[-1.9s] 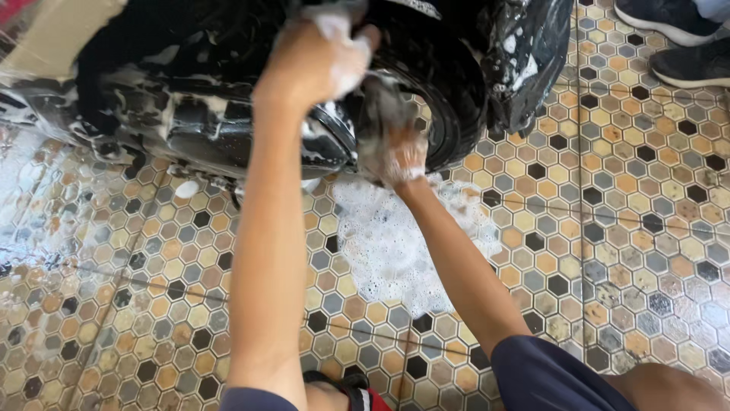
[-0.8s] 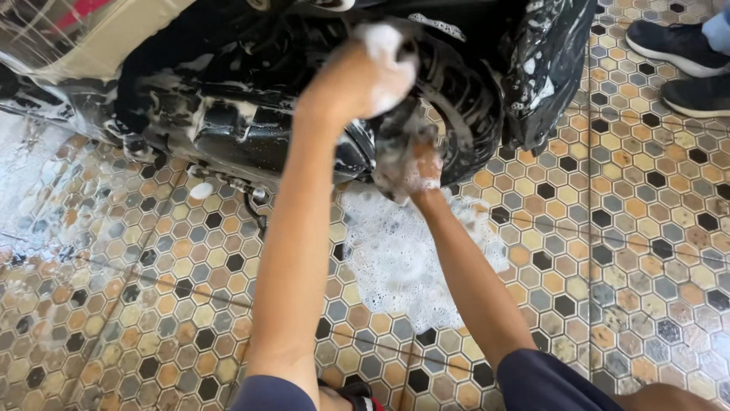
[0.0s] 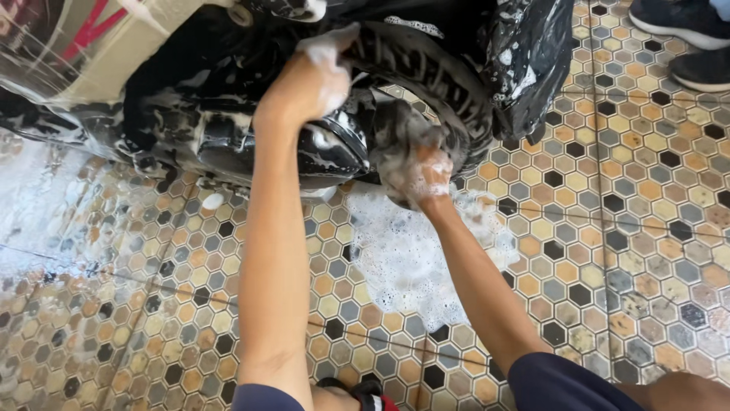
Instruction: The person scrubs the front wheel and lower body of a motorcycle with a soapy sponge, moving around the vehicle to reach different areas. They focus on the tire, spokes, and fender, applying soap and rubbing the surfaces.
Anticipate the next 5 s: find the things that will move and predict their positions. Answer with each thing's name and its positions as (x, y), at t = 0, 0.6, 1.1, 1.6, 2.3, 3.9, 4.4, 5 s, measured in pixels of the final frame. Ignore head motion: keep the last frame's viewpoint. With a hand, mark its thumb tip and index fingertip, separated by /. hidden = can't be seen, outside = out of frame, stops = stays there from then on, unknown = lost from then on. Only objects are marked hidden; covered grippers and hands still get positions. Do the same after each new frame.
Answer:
soapy grey sponge: (405, 148) (398, 149) (400, 143) (410, 141) (398, 136) (414, 134) (481, 139) (483, 93)
black motorcycle wheel: (390, 108) (392, 107) (385, 107) (395, 103) (386, 99) (405, 94) (420, 83) (413, 68)
left hand: (338, 68)/(345, 57) (372, 60)/(375, 56) (337, 73)/(324, 75) (356, 52)/(344, 62) (359, 44)/(352, 46) (381, 60)/(365, 58) (411, 55)/(402, 52) (418, 32)/(415, 13)
right hand: (400, 184)/(416, 158) (375, 168)/(402, 129) (400, 159)/(406, 138) (422, 153)/(424, 143) (395, 133)/(396, 129) (404, 172)/(404, 158) (502, 157)/(510, 151) (472, 105)/(496, 87)

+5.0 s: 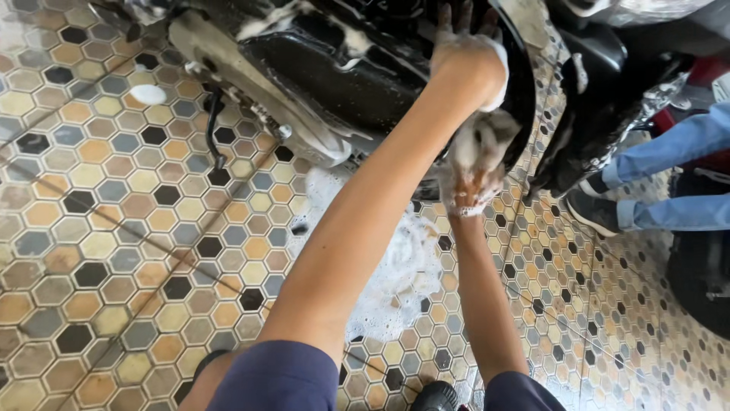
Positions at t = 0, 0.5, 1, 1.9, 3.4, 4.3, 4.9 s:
soapy grey sponge: (479, 148) (478, 150) (451, 205) (428, 205) (431, 196) (434, 200) (348, 162)
black motorcycle wheel: (456, 97) (450, 102) (439, 122) (425, 118) (436, 109) (421, 110) (420, 98)
left hand: (482, 73)/(482, 56) (461, 71)/(450, 60) (454, 83)/(439, 75) (435, 84)/(425, 71) (439, 102)/(467, 71) (380, 171)/(420, 147) (284, 203)/(282, 202)
right hand: (465, 152)/(492, 150) (448, 152)/(490, 150) (428, 207)/(449, 199) (428, 203)/(444, 208) (450, 195)/(440, 190) (450, 195)/(450, 197) (331, 180)/(335, 168)

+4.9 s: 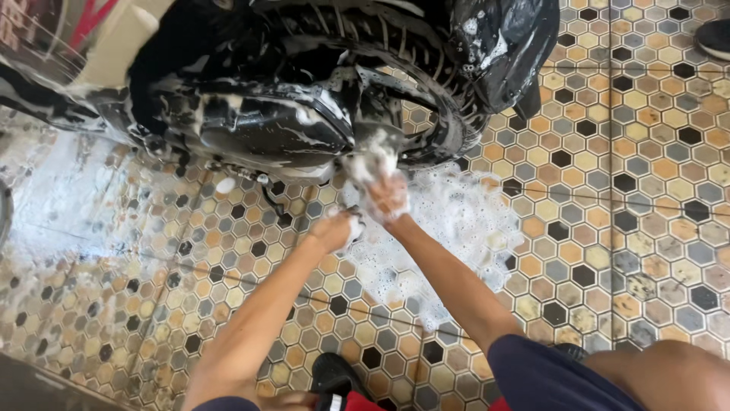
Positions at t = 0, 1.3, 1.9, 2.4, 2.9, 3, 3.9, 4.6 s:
soapy grey sponge: (374, 162) (405, 163) (412, 171) (419, 176) (435, 154) (431, 159) (454, 133) (438, 193)
black motorcycle wheel: (376, 89) (376, 89) (376, 89) (376, 89) (376, 89) (376, 89) (376, 89) (391, 72)
left hand: (345, 223)/(345, 222) (406, 165)/(389, 141) (428, 176)/(414, 131) (402, 241)/(426, 201) (409, 220)/(397, 164) (409, 217)/(401, 168) (431, 141)/(416, 129) (427, 130)/(440, 107)
right hand: (368, 186)/(364, 175) (424, 161)/(427, 157) (438, 155)/(426, 157) (467, 147)/(437, 132) (492, 135)/(456, 129) (469, 146)/(457, 130) (505, 126)/(514, 125) (453, 175)/(462, 174)

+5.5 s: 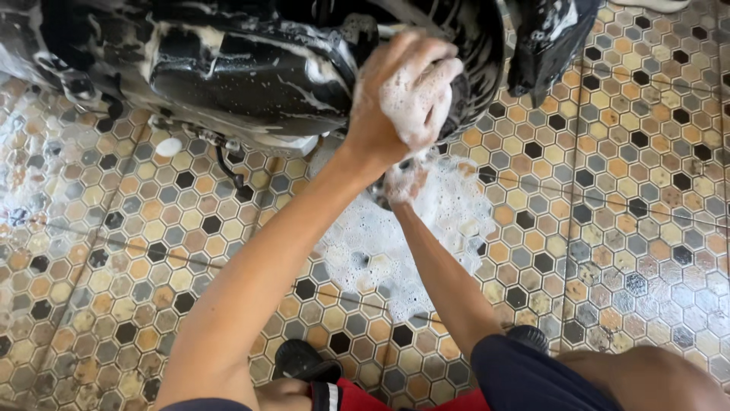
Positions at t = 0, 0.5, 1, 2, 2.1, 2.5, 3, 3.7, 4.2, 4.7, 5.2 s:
soapy grey sponge: (394, 180) (390, 162) (375, 180) (421, 191) (434, 178) (461, 191) (576, 70) hidden hidden hidden outside
left hand: (443, 77)/(466, 71) (436, 61)/(433, 54) (405, 112)/(414, 106) (401, 170)/(381, 153) (416, 166)/(400, 153) (449, 184)/(433, 175) (586, 126)/(482, 92) unknown
right hand: (392, 165)/(401, 167) (408, 147)/(421, 131) (391, 165)/(395, 164) (417, 194)/(418, 157) (435, 200)/(443, 153) (501, 174)/(479, 181) outside/(657, 23) unknown

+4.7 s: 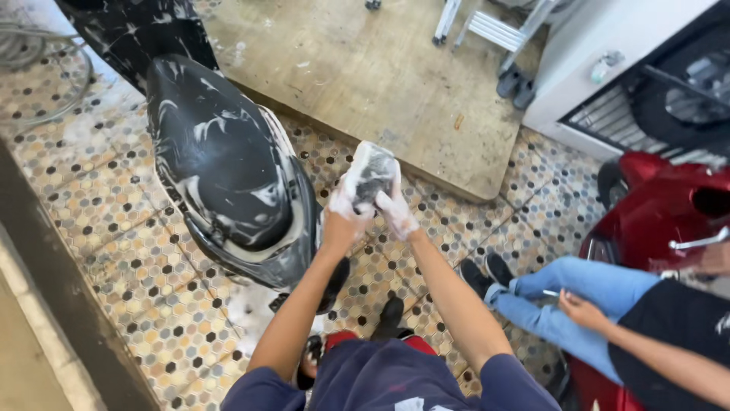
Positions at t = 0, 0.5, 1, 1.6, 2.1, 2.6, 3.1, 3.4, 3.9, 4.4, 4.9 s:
soapy grey sponge: (371, 177) (348, 117) (312, 64) (320, 107) (339, 135) (298, 197) (276, 250) (270, 239) (273, 232) (280, 225) (280, 223)
left hand: (365, 207)/(351, 179) (357, 129)/(335, 111) (328, 66)/(301, 47) (345, 111)/(326, 112) (369, 162)/(360, 167) (332, 218)/(328, 223) (316, 226)/(315, 224) (318, 229)/(312, 227) (322, 223)/(321, 224) (322, 223)/(321, 224) (316, 223)/(316, 225)
right hand: (378, 188)/(391, 166) (354, 108)/(347, 114) (314, 51)/(304, 58) (302, 84)/(295, 102) (318, 112)/(322, 129) (308, 207)/(294, 210) (284, 250)/(268, 254) (282, 245)/(267, 248) (276, 239)/(260, 240) (283, 231)/(264, 231) (286, 229)/(269, 228)

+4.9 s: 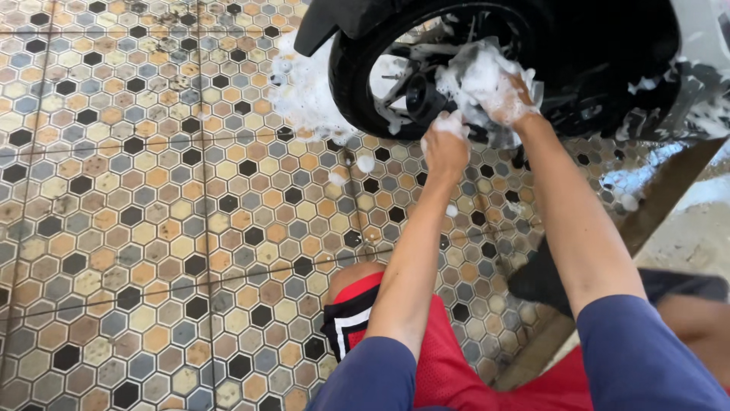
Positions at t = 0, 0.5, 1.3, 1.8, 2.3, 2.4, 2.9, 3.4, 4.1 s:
soapy grey sponge: (485, 86) (472, 93) (404, 88) (417, 91) (425, 84) (414, 80) (448, 105) (438, 86) (532, 102)
left hand: (466, 129)/(465, 126) (461, 137)/(461, 134) (439, 130)/(434, 126) (435, 130)/(434, 119) (421, 135)/(420, 127) (419, 138)/(417, 127) (456, 136)/(456, 109) (456, 134)/(457, 120) (454, 121)/(462, 121)
right hand: (471, 87)/(484, 65) (447, 97)/(455, 74) (436, 120)/(434, 101) (440, 118)/(441, 91) (418, 80)/(406, 60) (392, 69)/(390, 39) (461, 116)/(457, 100) (466, 95)/(462, 94) (536, 116)/(535, 111)

